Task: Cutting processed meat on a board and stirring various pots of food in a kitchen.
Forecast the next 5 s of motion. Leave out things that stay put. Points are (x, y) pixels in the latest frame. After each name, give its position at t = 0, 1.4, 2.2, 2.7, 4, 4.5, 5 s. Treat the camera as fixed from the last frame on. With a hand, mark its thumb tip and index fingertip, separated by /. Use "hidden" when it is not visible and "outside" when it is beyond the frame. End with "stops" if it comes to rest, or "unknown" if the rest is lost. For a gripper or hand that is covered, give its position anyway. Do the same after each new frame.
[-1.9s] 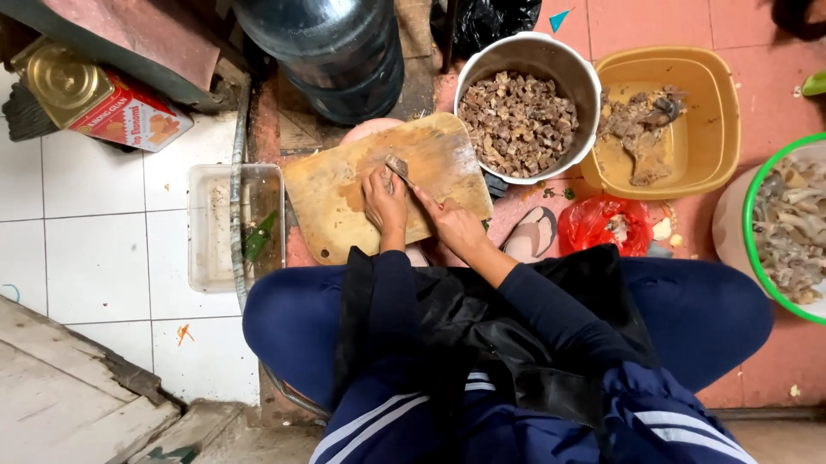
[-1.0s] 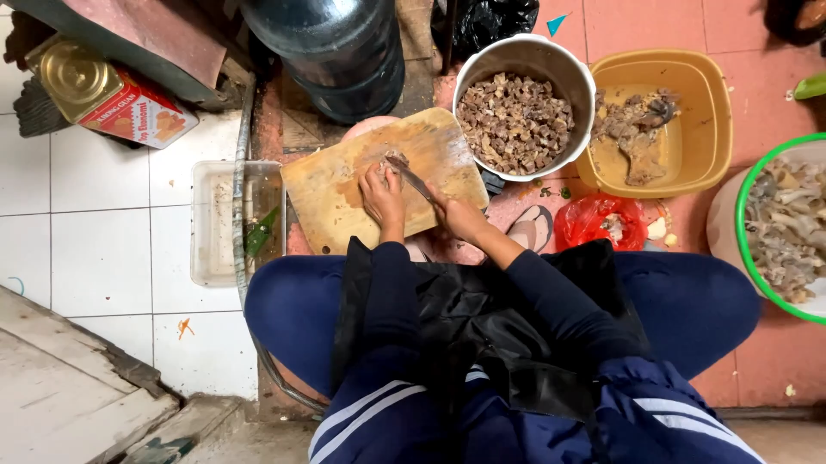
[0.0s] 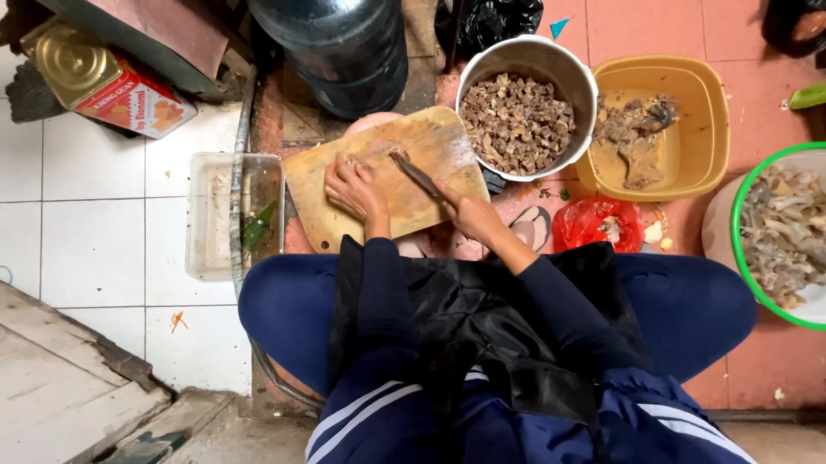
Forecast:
red-handled kitchen knife: (427, 184) (413, 168) (460, 171) (445, 177) (415, 171) (419, 186) (418, 194)
slice of cooked meat: (399, 156) (397, 162) (413, 162) (418, 159) (399, 172) (399, 178) hidden
left hand: (360, 164)/(341, 153) (407, 167)/(398, 160) (406, 169)/(403, 155) (422, 162)/(422, 159) (411, 170)/(407, 169) (403, 174)/(403, 173) (372, 166)/(362, 157)
right hand: (444, 205)/(434, 182) (434, 192)/(418, 167) (474, 196)/(466, 169) (466, 194)/(446, 176) (441, 197)/(420, 171) (452, 209)/(430, 186) (440, 226)/(428, 198)

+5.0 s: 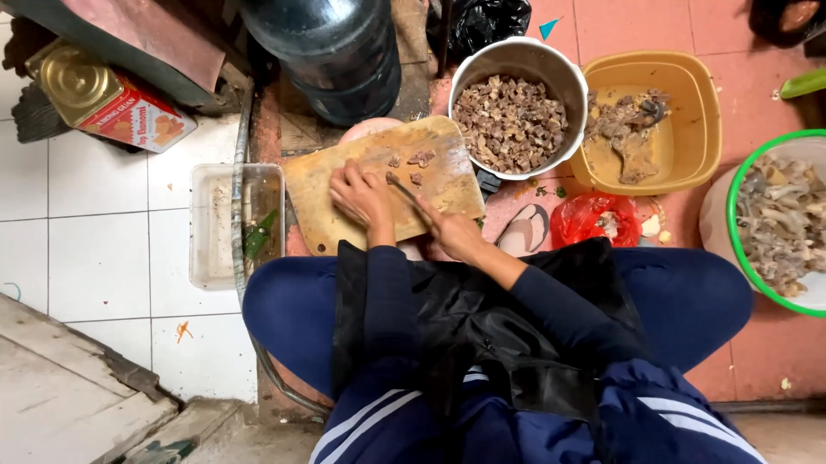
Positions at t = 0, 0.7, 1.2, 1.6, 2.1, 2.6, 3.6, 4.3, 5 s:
red-handled kitchen knife: (409, 195) (401, 179) (384, 166) (396, 170) (423, 195) (424, 196) (457, 168) (412, 187) (418, 184)
chunk of cooked meat: (350, 183) (381, 167) (378, 171) (379, 170) (384, 180) (383, 179) (353, 209) stops
left hand: (363, 169)/(353, 160) (390, 172)/(377, 166) (386, 173)/(379, 169) (387, 173)/(379, 170) (390, 173)/(381, 173) (387, 173)/(377, 168) (411, 179)/(410, 170) (397, 175)/(382, 167) (397, 175)/(386, 171)
right hand: (432, 225)/(419, 198) (436, 202)/(409, 179) (413, 186)/(389, 164) (424, 195)/(399, 167) (453, 217)/(433, 196) (451, 224)/(436, 210) (477, 201)/(467, 169) (440, 210)/(415, 183) (451, 216)/(428, 191)

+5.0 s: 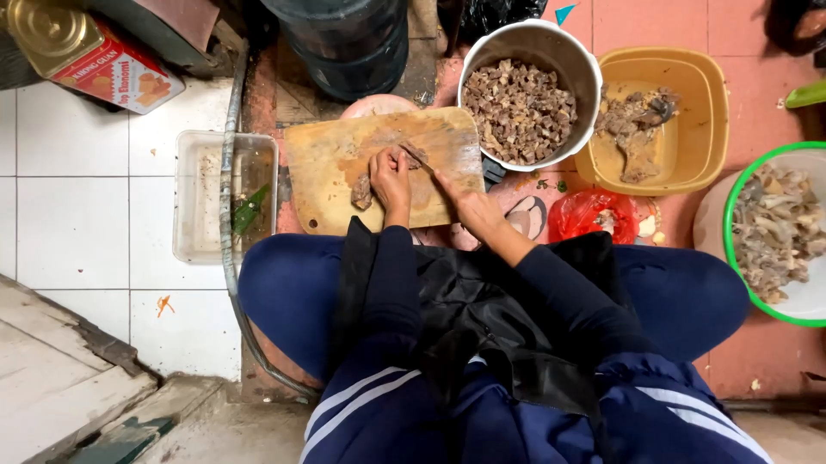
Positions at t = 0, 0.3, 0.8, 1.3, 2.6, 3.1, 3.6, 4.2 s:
red-handled kitchen knife: (427, 166) (433, 169) (408, 160) (427, 182) (455, 168) (441, 179) (451, 170) (437, 174)
strip of cooked meat: (410, 157) (408, 161) (402, 154) (409, 159) (407, 148) (409, 147) (396, 145) (396, 145)
left hand: (404, 155)/(393, 151) (400, 159)/(395, 154) (402, 160)/(396, 155) (396, 158)/(393, 153) (429, 169)/(423, 165) (412, 163)/(408, 158) (425, 165)/(417, 157) (419, 167)/(418, 157)
right hand: (459, 202)/(437, 174) (465, 208)/(445, 175) (437, 193)/(411, 164) (455, 212)/(437, 186) (469, 197)/(459, 168) (466, 208)/(449, 182) (473, 203)/(456, 171) (465, 206)/(445, 178)

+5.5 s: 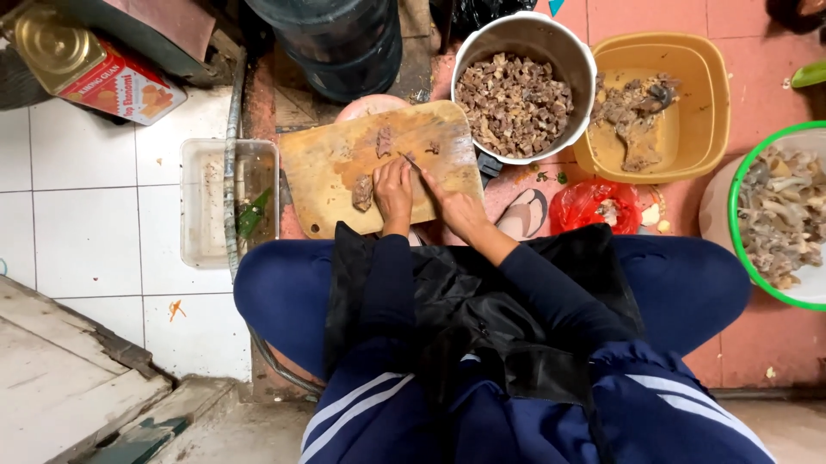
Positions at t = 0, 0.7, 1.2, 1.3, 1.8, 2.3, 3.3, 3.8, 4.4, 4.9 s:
red-handled kitchen knife: (421, 170) (410, 167) (424, 186) (422, 184) (427, 197) (491, 123) (433, 172) (409, 159) (407, 165) (400, 192)
strip of cooked meat: (383, 142) (383, 142) (383, 142) (383, 142) (382, 143) (392, 138) (400, 154) (393, 157) (388, 163) hidden
left hand: (411, 166)/(406, 160) (405, 167)/(404, 164) (406, 174)/(406, 171) (406, 174)/(407, 171) (394, 152)/(387, 151) (393, 149)/(391, 139) (408, 157)/(406, 152) (404, 159)/(402, 154) (399, 161)/(399, 159) (366, 196)/(359, 182)
right hand: (446, 200)/(424, 172) (437, 197)/(416, 172) (454, 222)/(435, 190) (450, 213)/(430, 188) (449, 225)/(438, 200) (494, 154)/(495, 119) (448, 198)/(437, 169) (436, 188)/(414, 159) (435, 191)/(412, 167) (412, 215)/(411, 208)

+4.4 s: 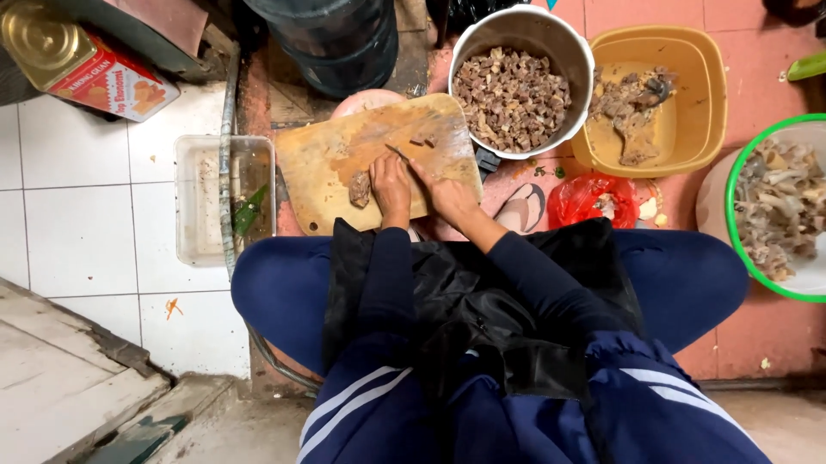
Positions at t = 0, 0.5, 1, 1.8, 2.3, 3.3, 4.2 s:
red-handled kitchen knife: (409, 161) (402, 188) (429, 153) (396, 152) (437, 174) (416, 147) (481, 162)
chunk of cooked meat: (360, 188) (354, 185) (393, 154) (386, 155) (363, 158) (371, 148) (371, 148)
left hand: (400, 157)/(401, 154) (368, 192)/(360, 178) (400, 151)/(388, 148) (395, 159)/(389, 157) (371, 153)/(353, 140) (419, 158)/(413, 150) (441, 163)/(423, 144)
right hand: (437, 186)/(414, 163) (414, 211)/(413, 204) (445, 190)/(433, 157) (418, 184)/(398, 152) (447, 197)/(435, 165) (439, 184)/(421, 149) (462, 195)/(489, 150)

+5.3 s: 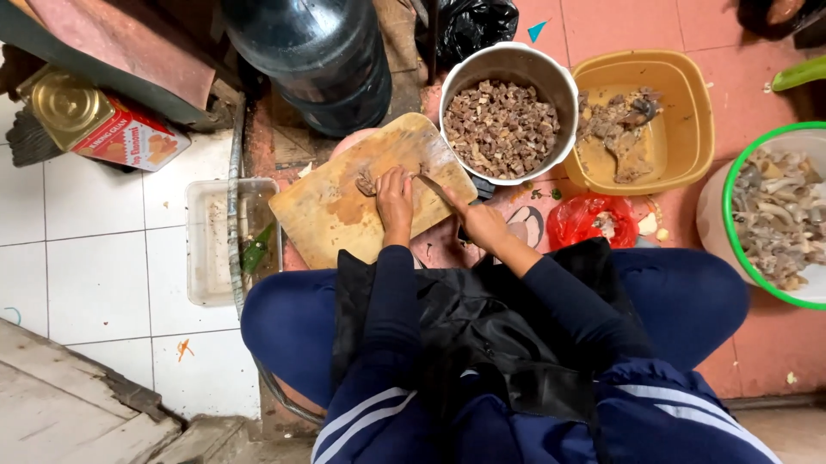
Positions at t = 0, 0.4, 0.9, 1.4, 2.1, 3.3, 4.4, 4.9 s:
red-handled kitchen knife: (440, 192) (420, 185) (432, 198) (406, 183) (477, 139) (676, 243) outside outside
wooden cutting board: (372, 193) (372, 193) (372, 193) (372, 193) (372, 193) (365, 143) hidden hidden
left hand: (411, 180)/(406, 169) (410, 183)/(404, 175) (410, 184)/(399, 179) (409, 187)/(401, 183) (365, 49)/(351, 24) outside outside outside
right hand: (455, 213)/(445, 190) (451, 213)/(429, 190) (449, 219)/(438, 197) (431, 209)/(411, 183) (483, 171)/(476, 137) (670, 268)/(687, 244) unknown

